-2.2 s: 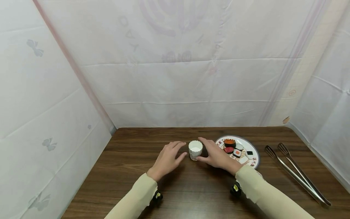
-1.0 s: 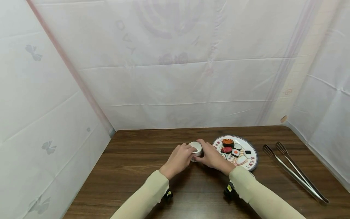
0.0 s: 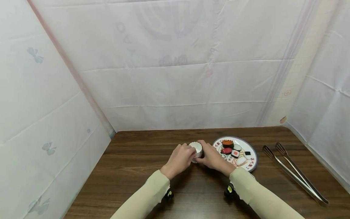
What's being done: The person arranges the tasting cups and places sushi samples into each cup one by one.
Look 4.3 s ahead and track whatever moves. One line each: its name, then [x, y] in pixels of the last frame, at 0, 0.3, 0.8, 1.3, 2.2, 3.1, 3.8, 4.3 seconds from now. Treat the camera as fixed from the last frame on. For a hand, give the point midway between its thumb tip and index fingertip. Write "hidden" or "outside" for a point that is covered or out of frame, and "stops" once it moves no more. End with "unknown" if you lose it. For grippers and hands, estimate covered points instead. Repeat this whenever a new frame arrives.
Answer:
white paper cup: [196, 149] [195, 147] [191, 142] [180, 142] [164, 144] [150, 149] [138, 154] [132, 156]
left hand: [191, 155] [191, 153] [187, 149] [177, 148] [159, 151] [145, 155] [134, 159] [128, 161]

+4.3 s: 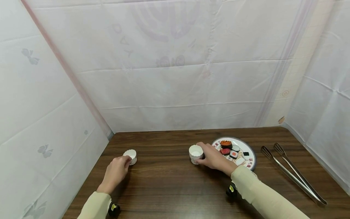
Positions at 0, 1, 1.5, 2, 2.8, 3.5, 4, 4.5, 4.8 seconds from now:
left hand: [125, 162] [124, 163] [124, 163] [127, 157] [146, 149] [166, 146] [178, 150] [184, 155] [188, 157]

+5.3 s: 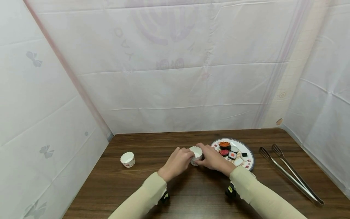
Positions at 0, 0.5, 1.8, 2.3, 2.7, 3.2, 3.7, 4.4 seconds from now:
white paper cup: [196, 153] [196, 154] [194, 149] [188, 146] [183, 146] [176, 148] [168, 150] [159, 154]
left hand: [189, 158] [189, 158] [187, 155] [182, 153] [177, 153] [171, 154] [163, 156] [153, 161]

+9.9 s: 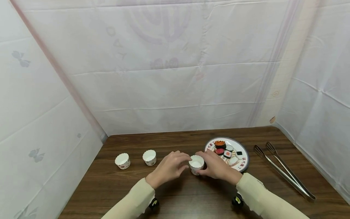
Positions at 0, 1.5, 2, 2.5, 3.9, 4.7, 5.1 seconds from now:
white paper cup: [197, 163] [198, 164] [198, 164] [197, 161] [182, 149] [177, 150] [177, 151]
left hand: [186, 164] [190, 171] [190, 170] [188, 168] [175, 154] [171, 155] [171, 156]

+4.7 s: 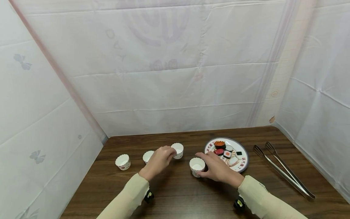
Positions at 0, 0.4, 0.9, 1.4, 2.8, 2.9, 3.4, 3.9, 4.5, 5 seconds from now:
left hand: [171, 155] [171, 156] [172, 157] [171, 157] [176, 157] [178, 158] [187, 164] [189, 171] stops

